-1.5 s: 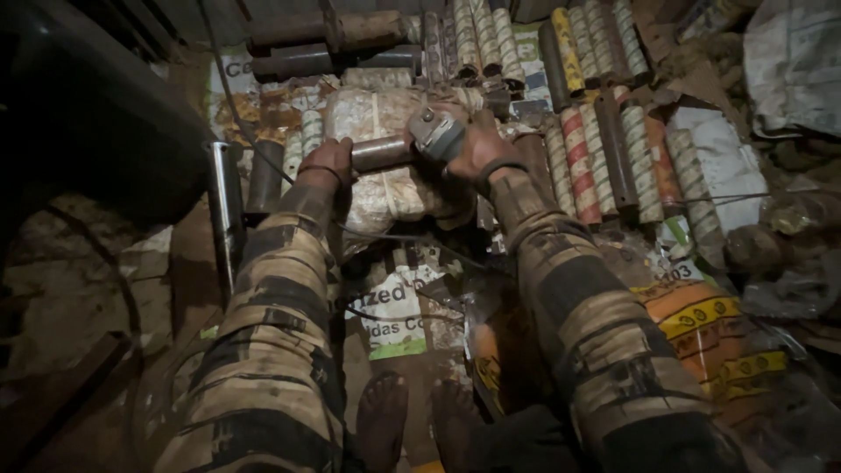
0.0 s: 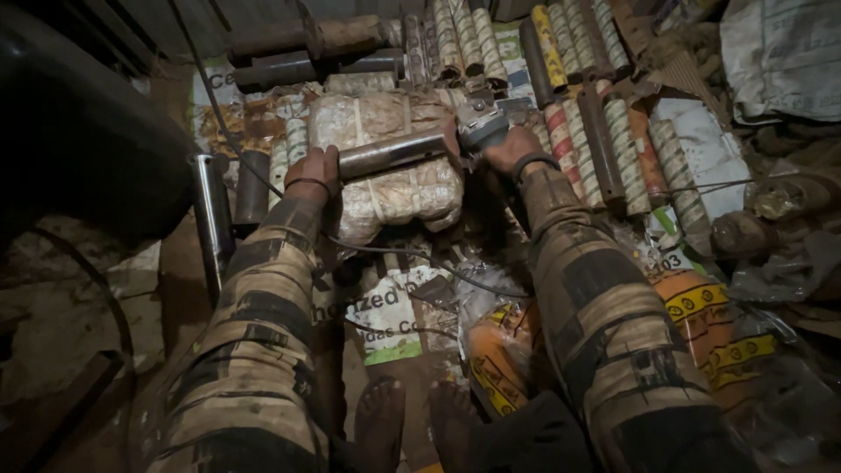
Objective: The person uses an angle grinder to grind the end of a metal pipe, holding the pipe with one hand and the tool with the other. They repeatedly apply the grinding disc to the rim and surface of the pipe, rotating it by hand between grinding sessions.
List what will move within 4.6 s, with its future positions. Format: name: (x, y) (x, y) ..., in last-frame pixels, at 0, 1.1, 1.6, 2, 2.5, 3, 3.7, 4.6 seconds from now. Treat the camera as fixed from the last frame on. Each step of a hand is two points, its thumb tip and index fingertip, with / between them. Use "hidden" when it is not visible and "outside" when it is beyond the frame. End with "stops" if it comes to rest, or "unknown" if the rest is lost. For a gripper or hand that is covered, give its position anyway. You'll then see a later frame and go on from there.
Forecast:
gray corded angle grinder: (485, 129) (479, 128) (439, 140) (444, 136) (436, 139) (426, 138) (421, 144) (420, 135)
right hand: (487, 151)/(506, 148) (484, 144)/(497, 147) (454, 169)/(463, 129) (451, 171)/(455, 120) (445, 167)/(456, 122) (436, 168)/(450, 124) (427, 150)/(439, 127) (429, 167)/(439, 129)

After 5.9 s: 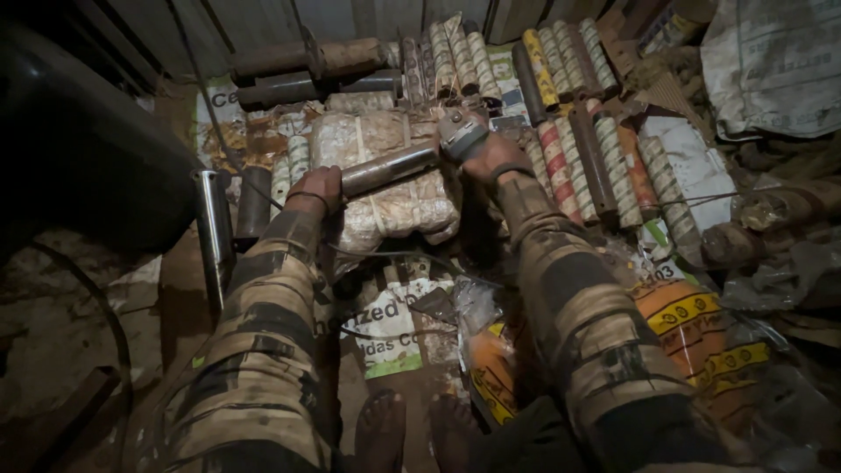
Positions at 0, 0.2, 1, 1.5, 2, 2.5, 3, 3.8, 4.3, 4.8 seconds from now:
gray corded angle grinder: (467, 141) (460, 138) (486, 128) (516, 139) (470, 154) (478, 151) (468, 154) (462, 148) (478, 138) (473, 133)
left hand: (347, 196)/(335, 181) (344, 193)/(335, 180) (339, 174)/(336, 167) (352, 193)/(343, 172) (357, 181)/(340, 168) (350, 180)/(341, 162) (346, 172)/(344, 158) (346, 172)/(344, 154) (346, 171)/(343, 161) (338, 171)/(340, 164)
right hand: (468, 166)/(485, 149) (463, 166)/(481, 149) (483, 149)/(498, 128) (509, 146)/(523, 152) (461, 153)/(483, 140) (472, 150)/(492, 135) (462, 163)/(474, 161) (452, 162)/(464, 161) (469, 135)/(484, 132) (465, 146)/(484, 137)

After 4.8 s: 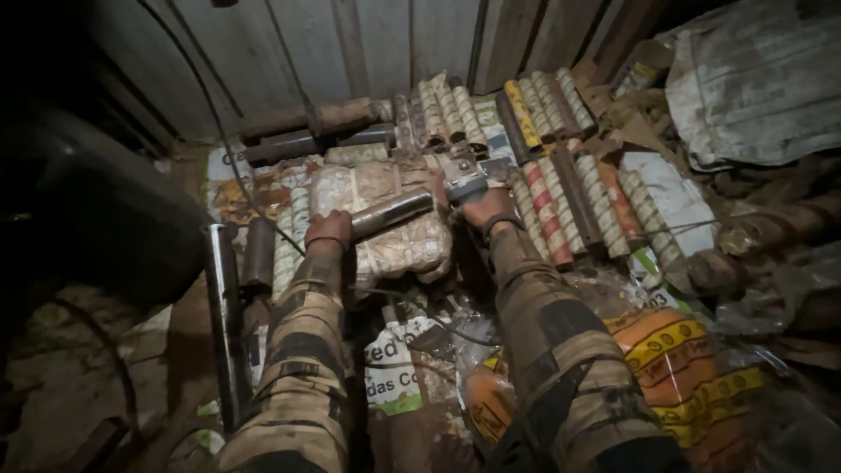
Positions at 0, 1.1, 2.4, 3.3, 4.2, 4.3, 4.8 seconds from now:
gray corded angle grinder: (467, 189) (445, 201) (426, 205) (427, 204) (464, 201) stops
left hand: (342, 229)/(344, 223) (341, 238)/(343, 226) (343, 238)/(346, 224) (340, 232)/(343, 219) (342, 232)/(346, 221) (342, 237)/(345, 219) (356, 244)/(345, 228)
right hand: (460, 201)/(478, 192) (440, 224)/(457, 212) (425, 231)/(443, 212) (424, 230)/(445, 211) (457, 219)/(469, 182) (462, 218)/(484, 190) (466, 218)/(486, 196)

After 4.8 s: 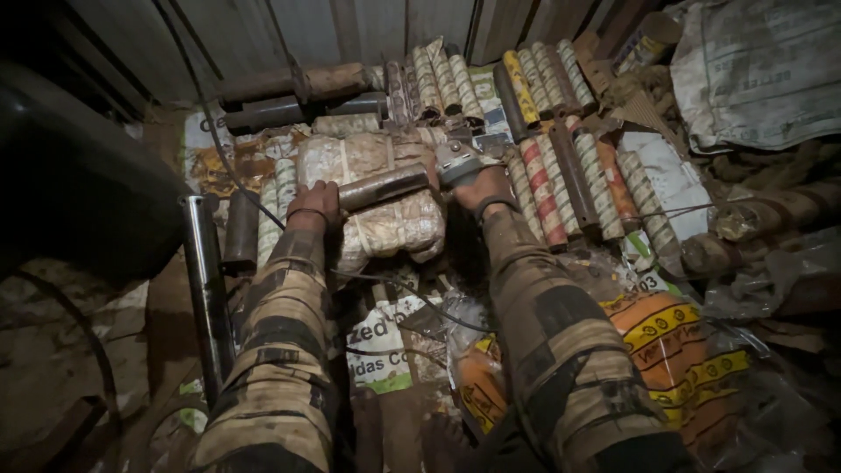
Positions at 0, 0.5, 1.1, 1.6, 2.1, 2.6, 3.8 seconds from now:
gray corded angle grinder: (461, 169) (453, 168) (443, 172) (457, 163) (463, 172) (449, 170) (413, 182)
left hand: (343, 214)/(332, 197) (332, 205)/(334, 193) (334, 202)/(335, 192) (335, 202)/(336, 194) (328, 211)/(335, 194) stops
right hand: (459, 189)/(480, 167) (452, 195)/(472, 175) (442, 196)/(454, 175) (457, 187)/(473, 168) (461, 190)/(479, 179) (454, 194)/(474, 174) (425, 204)/(436, 187)

